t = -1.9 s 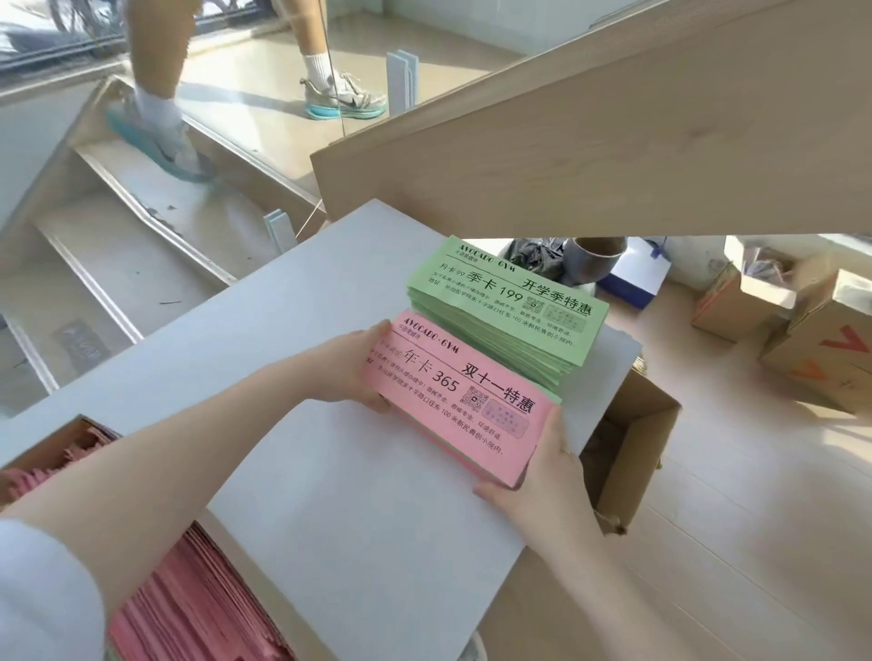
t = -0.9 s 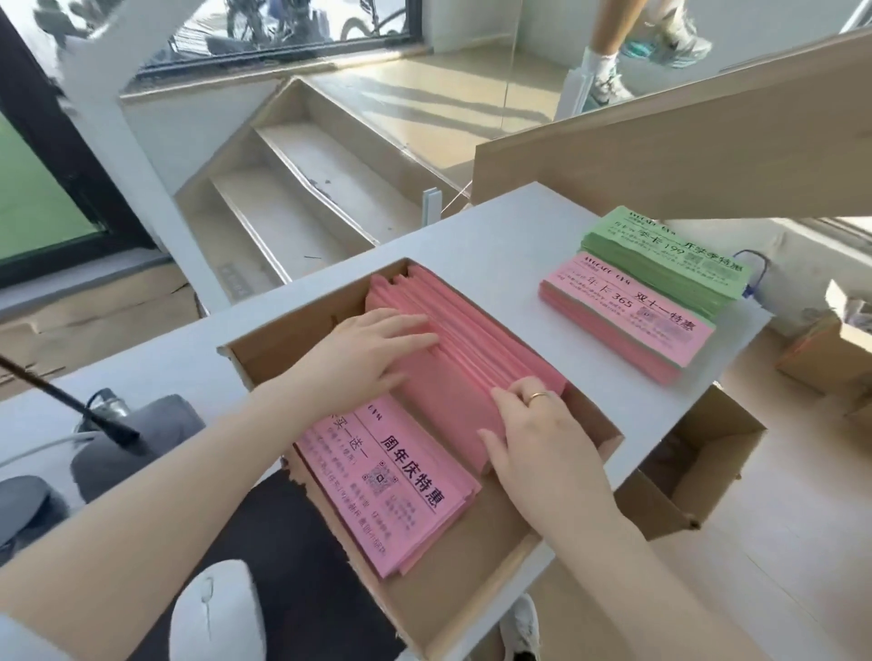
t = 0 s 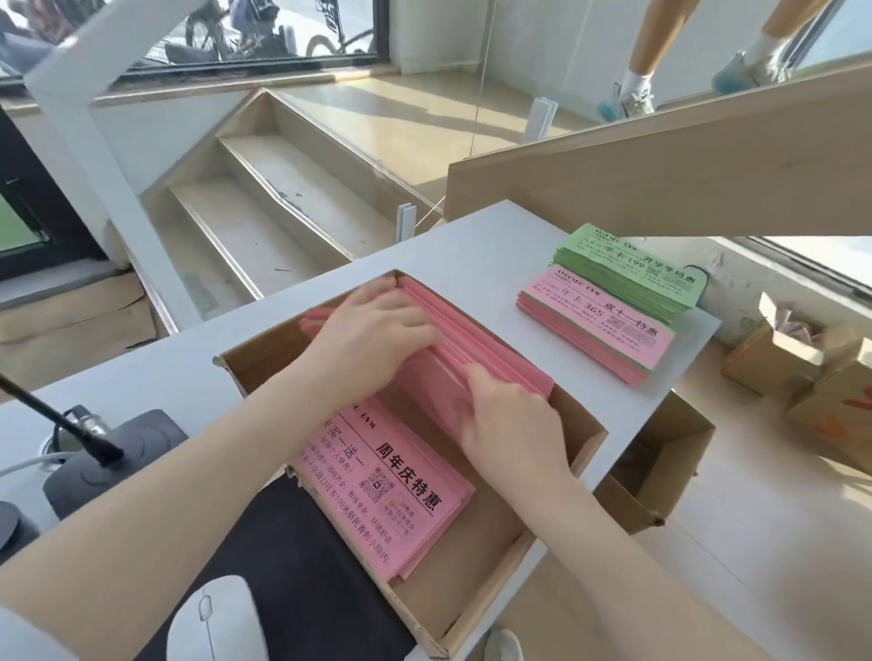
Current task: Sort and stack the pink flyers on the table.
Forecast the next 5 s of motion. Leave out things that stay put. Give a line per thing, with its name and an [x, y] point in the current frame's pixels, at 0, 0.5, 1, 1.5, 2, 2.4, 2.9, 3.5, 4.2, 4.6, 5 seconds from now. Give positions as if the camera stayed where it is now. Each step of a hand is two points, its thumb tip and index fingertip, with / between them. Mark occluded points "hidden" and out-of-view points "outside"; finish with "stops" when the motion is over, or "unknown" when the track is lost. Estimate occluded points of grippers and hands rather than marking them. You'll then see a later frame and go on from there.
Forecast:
pink flyer bundle with some green sheets: [416, 371] [488, 300] [625, 263] [636, 283] [589, 347] [608, 349] [595, 345] [616, 311] [605, 316] [608, 311] [609, 309]
left hand: [407, 339]/[431, 339] [537, 293]/[505, 271] [595, 268]/[622, 217] [604, 246]/[553, 178] [559, 320]/[561, 313] [545, 309]/[549, 308] [533, 321]/[557, 310] [558, 271]/[565, 270] [556, 271]/[547, 266] [559, 266]/[551, 264] [489, 256]/[495, 249]
right hand: [463, 384]/[457, 364] [528, 376]/[522, 337] [607, 320]/[604, 281] [662, 308]/[658, 276] [620, 372]/[619, 342] [650, 371]/[660, 348] [627, 382]/[635, 355] [648, 349]/[649, 329] [648, 335]/[662, 336] [672, 326]/[653, 358] [603, 341]/[611, 367]

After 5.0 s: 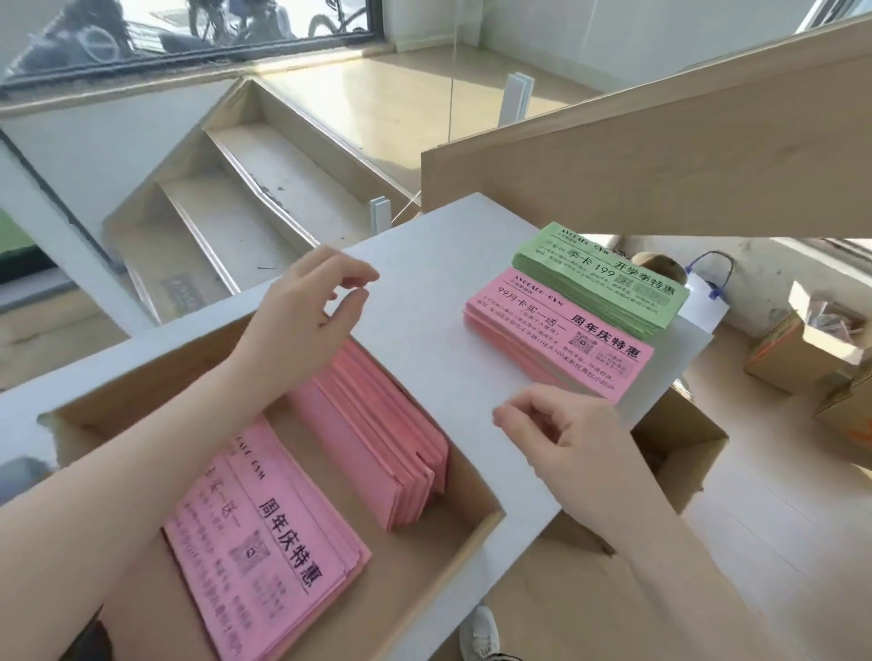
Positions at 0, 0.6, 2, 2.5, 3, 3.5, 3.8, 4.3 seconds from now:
pink anniversary flyer bundle: [256, 532] [269, 528] [310, 443] [501, 376] [521, 396] [522, 399] [533, 384] [555, 337]
left hand: [362, 290]/[376, 279] [223, 508]/[250, 462] [222, 356]/[208, 286] [408, 326]/[414, 297] [443, 362]/[462, 343] [439, 358]/[469, 341] [462, 348]/[484, 344] [509, 281]/[497, 262]
right hand: [489, 405]/[500, 438] [273, 560]/[320, 506] [368, 492]/[352, 440] [550, 437]/[562, 388] [554, 437]/[563, 412] [562, 423]/[565, 399] [567, 429]/[572, 401] [619, 351]/[633, 348]

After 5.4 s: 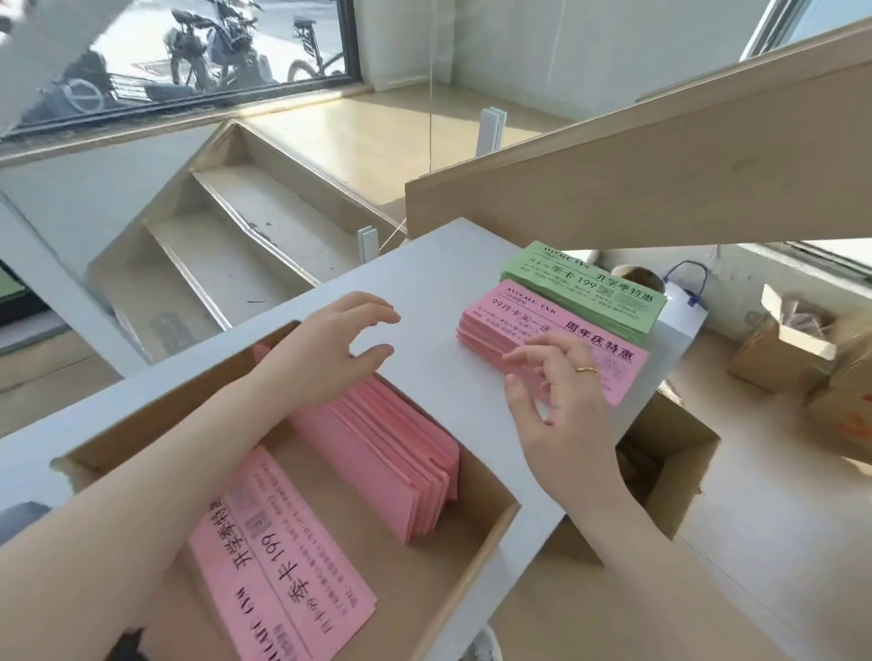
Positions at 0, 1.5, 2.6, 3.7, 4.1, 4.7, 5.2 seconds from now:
pink back-to-school flyer bundle: [277, 562] [272, 562] [192, 444] [270, 519] [293, 542] [289, 524] [283, 411]
left hand: [390, 343]/[401, 316] [253, 466]/[239, 478] [97, 432]/[112, 417] unknown
right hand: [506, 374]/[500, 361] [254, 482]/[278, 406] [307, 567]/[302, 529] [313, 480]/[308, 482] [332, 535]/[346, 538] [293, 523]/[294, 525] [313, 430]/[317, 375]

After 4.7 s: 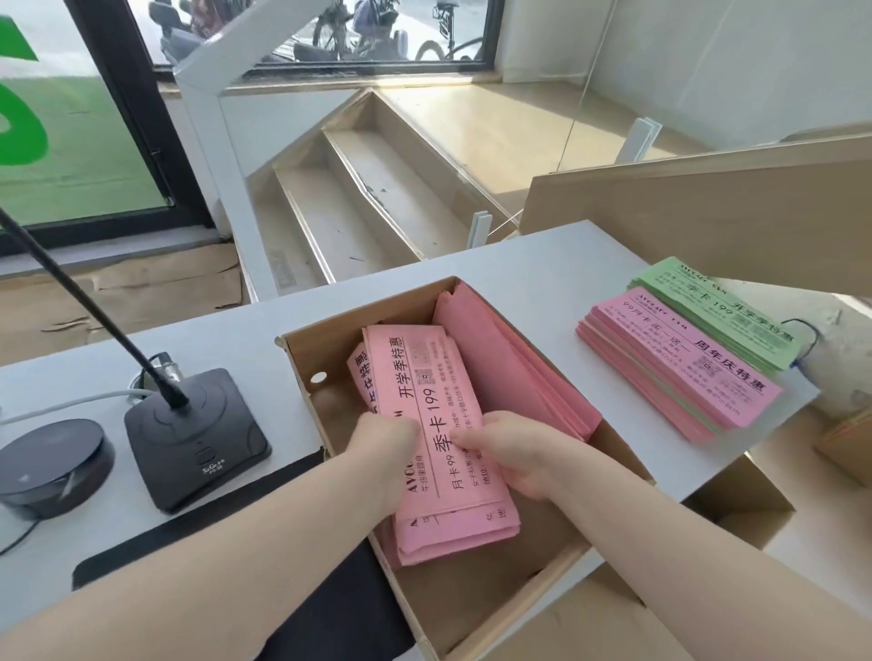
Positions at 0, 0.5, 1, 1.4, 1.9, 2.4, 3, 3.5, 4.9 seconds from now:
pink back-to-school flyer bundle: [433, 439] [502, 335] [675, 289] [673, 362] [628, 379] [633, 380] [635, 384] [666, 366] [696, 328]
left hand: [418, 427]/[422, 421] [485, 334]/[478, 297] [640, 281]/[709, 227] [646, 331]/[687, 328] [572, 331]/[577, 294] [587, 304]/[592, 318] [551, 347]/[577, 331] [586, 320]/[612, 308] [645, 266]/[649, 272]
right hand: [445, 436]/[438, 440] [530, 353]/[538, 311] [779, 302]/outside [696, 387]/[712, 361] [687, 388]/[681, 376] [700, 393]/[710, 392] [670, 424]/[695, 406] [693, 414]/[714, 388] [738, 359]/[743, 355]

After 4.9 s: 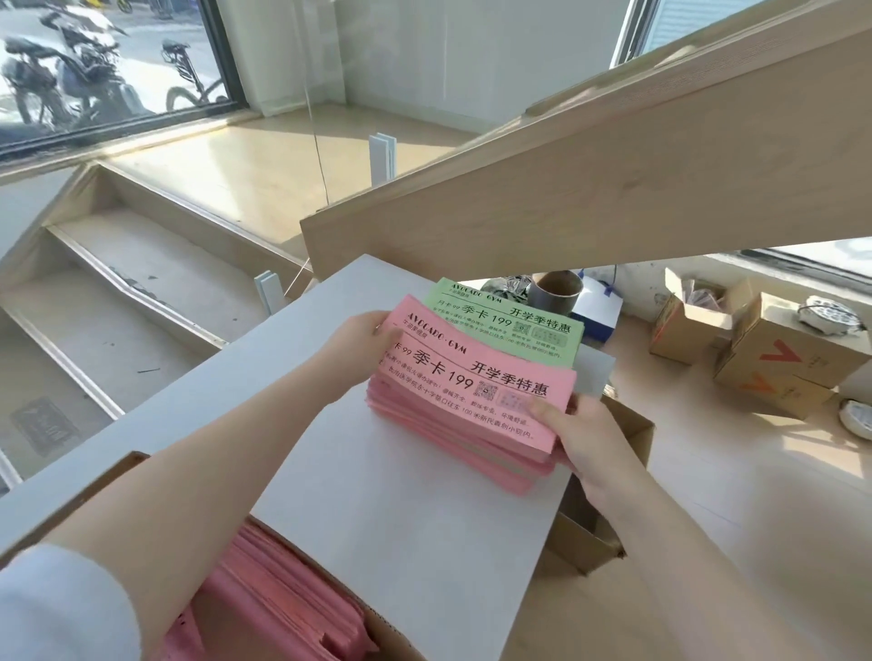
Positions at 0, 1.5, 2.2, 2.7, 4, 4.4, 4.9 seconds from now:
pink back-to-school flyer bundle: [473, 375] [462, 400] stops
pink back-to-school flyer bundle: hidden hidden [192, 624] [175, 634] [391, 427] [466, 427] [436, 465]
left hand: [398, 324]/[410, 324] [255, 390]/[280, 383] [110, 643]/[164, 564] [137, 615]/[121, 544] [348, 410]/[362, 348] [376, 379]/[388, 362] [366, 425]/[359, 394]
right hand: [522, 396]/[526, 387] [464, 471]/[446, 445] outside/[235, 602] outside/[216, 636] [405, 432]/[407, 387] [488, 404]/[458, 370] [500, 473]/[492, 453]

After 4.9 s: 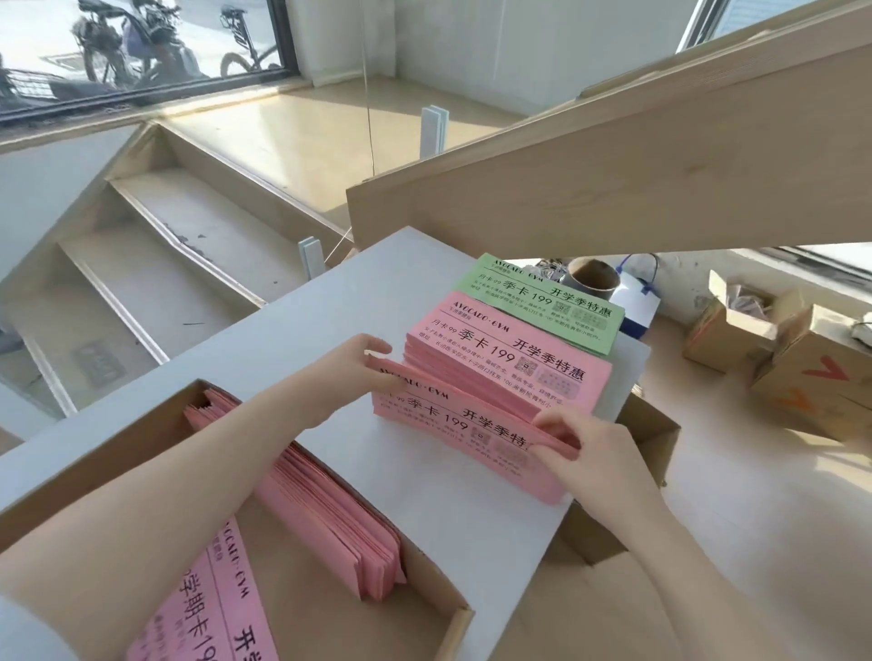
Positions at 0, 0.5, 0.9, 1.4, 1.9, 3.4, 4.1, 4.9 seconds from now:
pink back-to-school flyer bundle: [467, 428] [480, 434] [470, 428] [486, 435] [475, 443] [449, 456] [417, 467] [417, 467]
single pink semester-card flyer: [207, 606] [207, 606] [207, 606] [207, 606] [207, 606] [207, 606] [207, 606] outside
left hand: [404, 384]/[397, 355] [414, 360]/[424, 368] [425, 348]/[428, 362] [402, 413]/[427, 390] [388, 409]/[412, 393] [378, 406]/[378, 404] [269, 327]/[290, 320] [190, 624]/[172, 521]
right hand: [530, 441]/[524, 422] [514, 453]/[526, 435] [543, 425]/[537, 435] [516, 458]/[554, 435] [519, 477]/[538, 445] [532, 487]/[511, 486] [420, 481]/[436, 518] outside/[290, 636]

